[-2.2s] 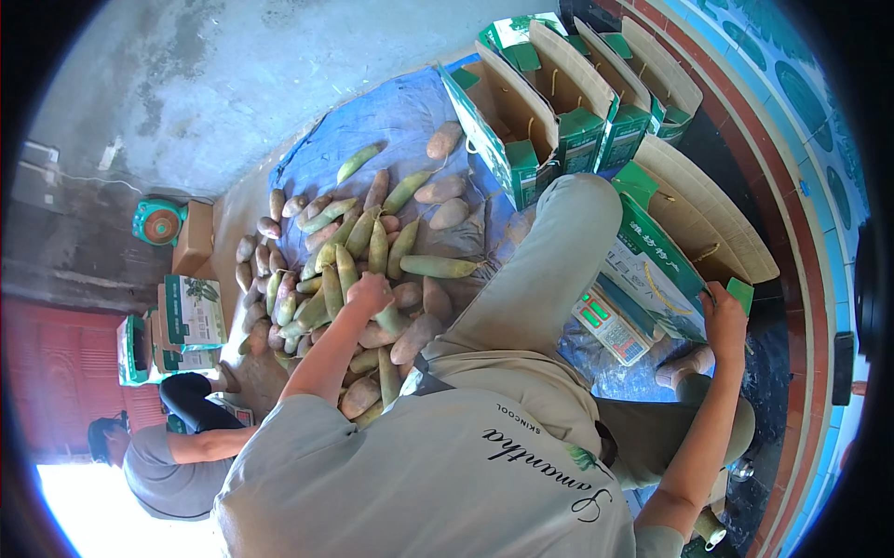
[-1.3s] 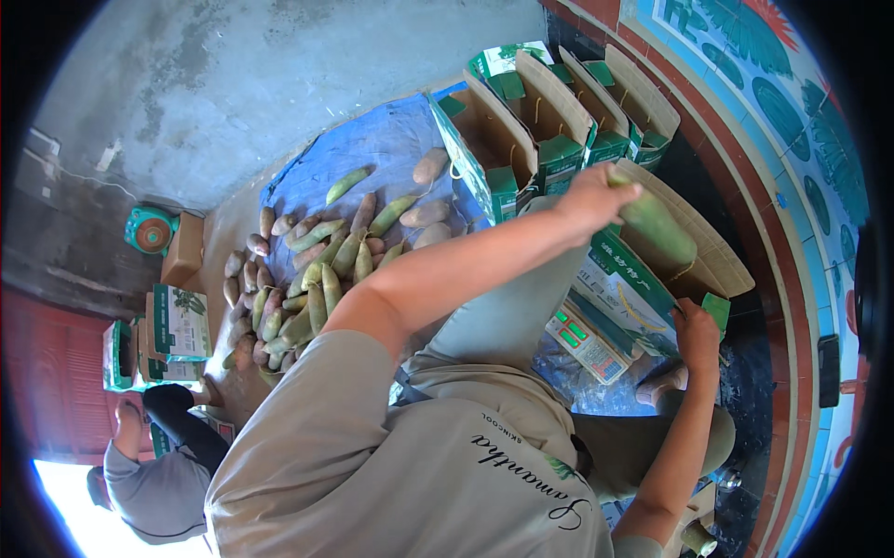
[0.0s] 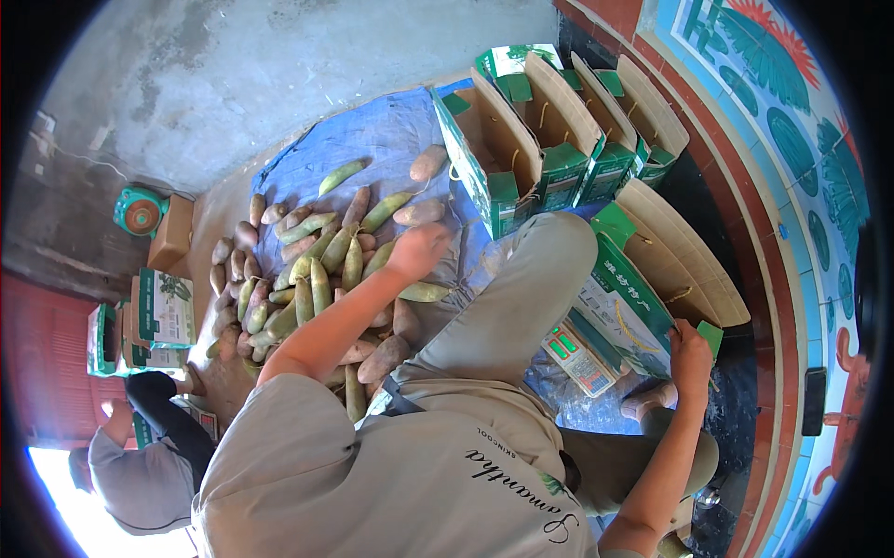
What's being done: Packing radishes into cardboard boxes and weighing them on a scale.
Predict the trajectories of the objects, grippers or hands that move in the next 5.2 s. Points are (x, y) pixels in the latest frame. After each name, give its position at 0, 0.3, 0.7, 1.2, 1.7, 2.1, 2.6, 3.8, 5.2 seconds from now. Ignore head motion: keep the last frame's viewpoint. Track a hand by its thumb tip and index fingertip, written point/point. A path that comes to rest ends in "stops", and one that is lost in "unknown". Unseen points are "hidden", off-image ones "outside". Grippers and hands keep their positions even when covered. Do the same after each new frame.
brown sweet potato: (383, 359) (383, 359) (394, 350) (402, 355) (403, 347) (424, 247) (666, 190) hidden hidden
left hand: (448, 245)/(448, 238) (391, 349)/(383, 333) (404, 368)/(390, 339) (403, 369)/(405, 343) (397, 364)/(399, 331) (418, 275)/(399, 232) (580, 195)/(566, 128) (538, 193)/(545, 177) (366, 368)/(362, 344)

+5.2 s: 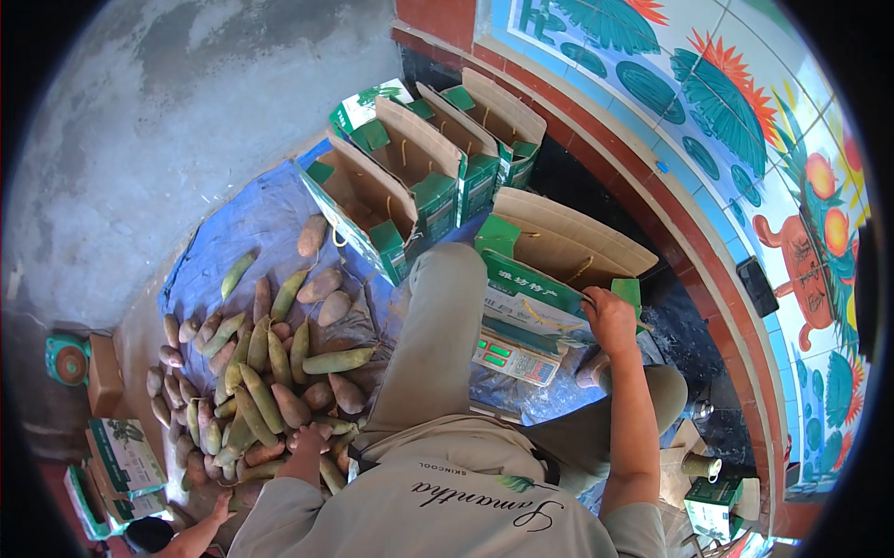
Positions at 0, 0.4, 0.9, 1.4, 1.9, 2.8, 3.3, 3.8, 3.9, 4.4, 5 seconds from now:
brown sweet potato: (298, 441) (298, 441) (298, 441) (321, 428) (347, 414) (359, 421) (332, 339) (474, 231) (519, 245) (563, 298) hidden
left hand: (331, 448)/(317, 428) (349, 447)/(345, 428) (334, 441)/(330, 432) (321, 437)/(319, 429) (343, 410)/(336, 402) (361, 435)/(351, 423) (337, 354)/(318, 354) (447, 262)/(422, 220) (488, 270)/(470, 224) (547, 287)/(548, 265) (335, 334)/(331, 327)
right hand: (588, 304)/(592, 298) (590, 302)/(593, 293) (592, 300)/(595, 292) (593, 299)/(595, 290) (593, 299)/(595, 289) (590, 301)/(593, 293) (584, 318)/(584, 314) (574, 332)/(574, 327) (573, 333)/(574, 328) (579, 325)/(579, 325) (589, 312)/(592, 308)

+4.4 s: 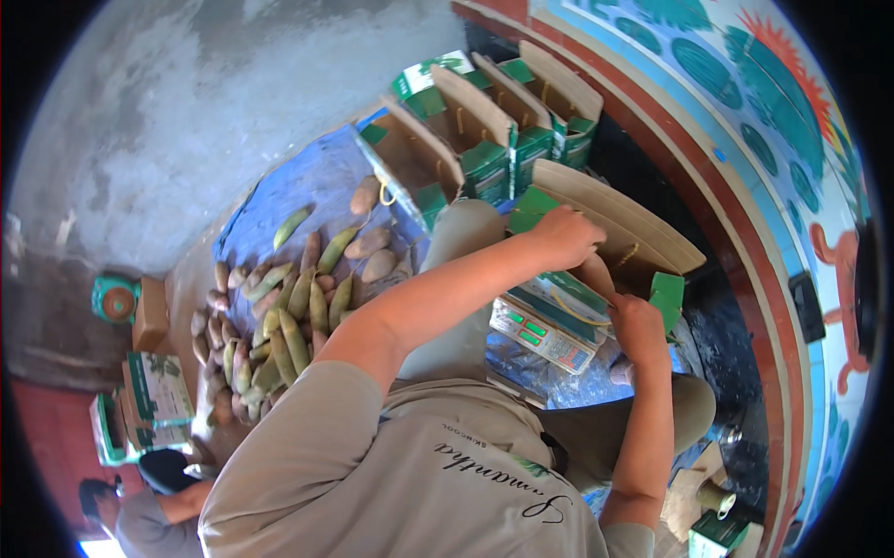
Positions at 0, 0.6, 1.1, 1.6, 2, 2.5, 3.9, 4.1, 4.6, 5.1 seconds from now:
large brown sweet potato: (355, 410) (355, 410) (355, 410) (355, 410) (359, 417) hidden (377, 198) (480, 182) (590, 247) hidden
left hand: (585, 264)/(589, 242) (372, 288)/(369, 281) (365, 408)/(362, 396) (385, 430)/(382, 403) (399, 419)/(405, 403) (398, 423)/(395, 413) (376, 204)/(353, 191) (478, 184)/(458, 156) (602, 252)/(598, 219) (554, 232)/(558, 214)
right hand: (614, 310)/(615, 310) (627, 298)/(630, 294) (635, 292)/(637, 282) (642, 288)/(645, 276) (643, 286)/(644, 275) (641, 289)/(642, 278) (625, 303)/(626, 294) (624, 303)/(625, 295) (623, 303)/(624, 294) (628, 297)/(628, 289)

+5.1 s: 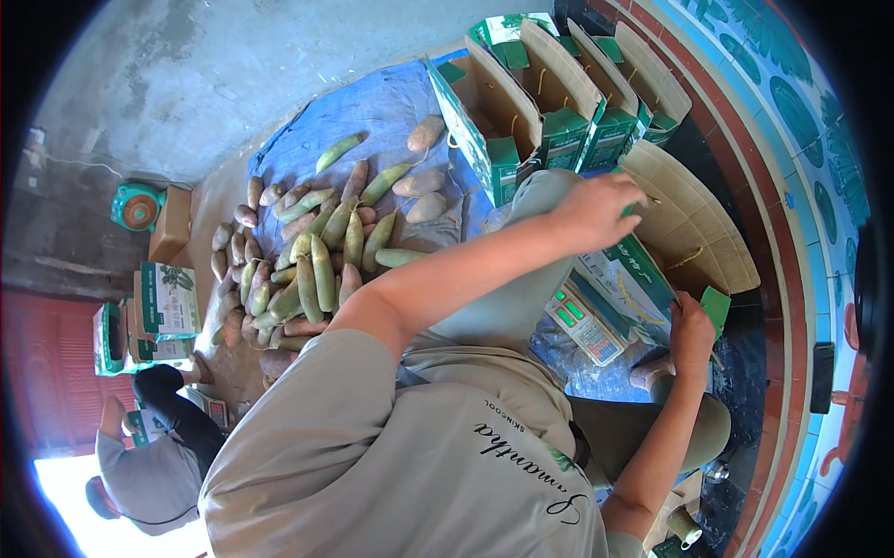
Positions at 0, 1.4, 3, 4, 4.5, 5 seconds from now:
left hand: (635, 222)/(643, 205) (419, 305)/(417, 293) (412, 307)/(407, 289) (406, 309)/(404, 290) (420, 325)/(415, 311) (426, 312)/(413, 306)

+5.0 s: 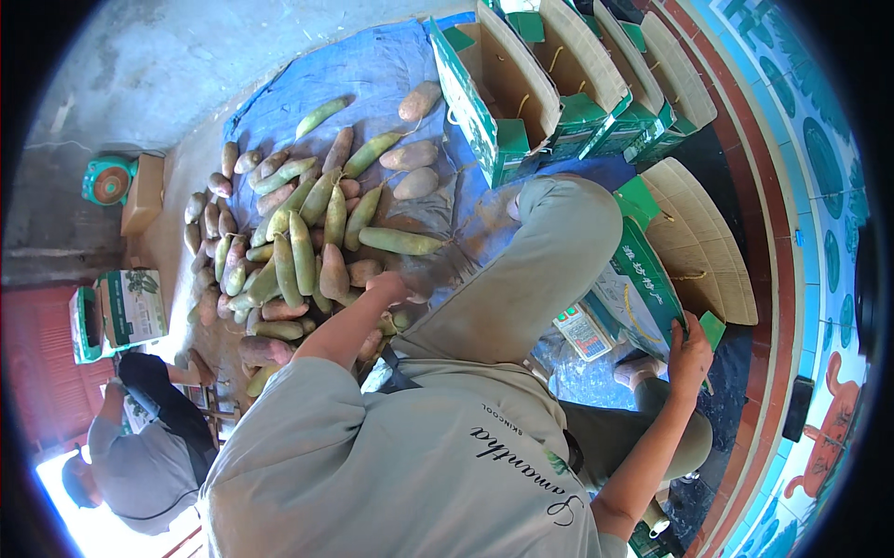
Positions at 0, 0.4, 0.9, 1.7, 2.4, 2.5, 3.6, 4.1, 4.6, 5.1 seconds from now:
tapered reddish sweet potato: (413, 286) (438, 174) (651, 194) hidden hidden hidden hidden hidden hidden hidden
left hand: (413, 296)/(399, 288) (433, 204)/(412, 205) (620, 210)/(616, 166) (596, 181)/(603, 167) (390, 247)/(368, 218) (383, 250)/(358, 223) (396, 254)/(365, 227) (406, 244)/(377, 218) (415, 201)/(377, 176) (420, 208)/(384, 183)
right hand: (683, 324)/(688, 316) (673, 334)/(676, 327) (659, 336)/(663, 330) (665, 335)/(668, 324) (661, 329)/(673, 312) (661, 327)/(674, 307) (665, 312)/(697, 278) (671, 313)/(696, 278) (665, 311)/(683, 283) (665, 309)/(680, 284)

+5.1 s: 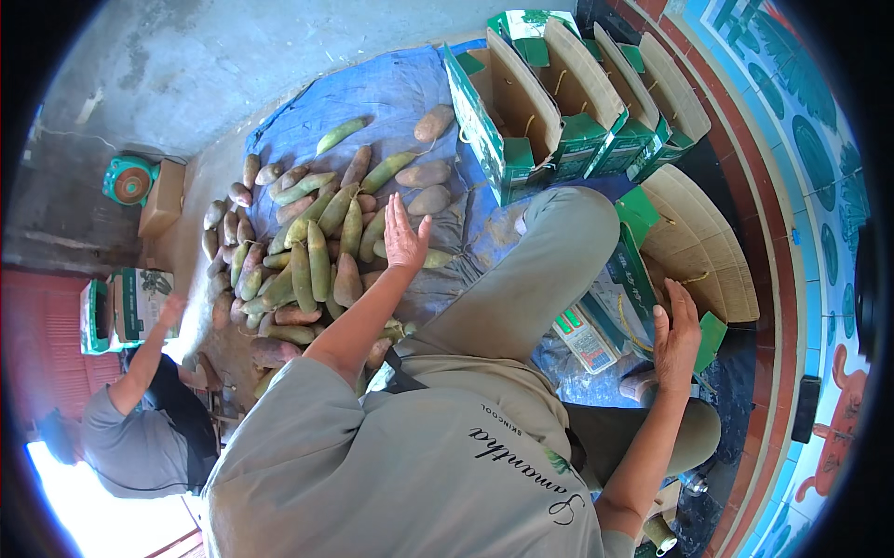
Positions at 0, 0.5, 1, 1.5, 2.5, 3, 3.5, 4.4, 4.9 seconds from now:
left hand: (432, 220)/(398, 195) (439, 222)/(407, 197) (447, 223)/(415, 195) (450, 226)/(418, 197) (447, 231)/(417, 203) (447, 233)/(418, 205) (447, 236)/(419, 207) (447, 239)/(419, 211) (444, 242)/(416, 216)

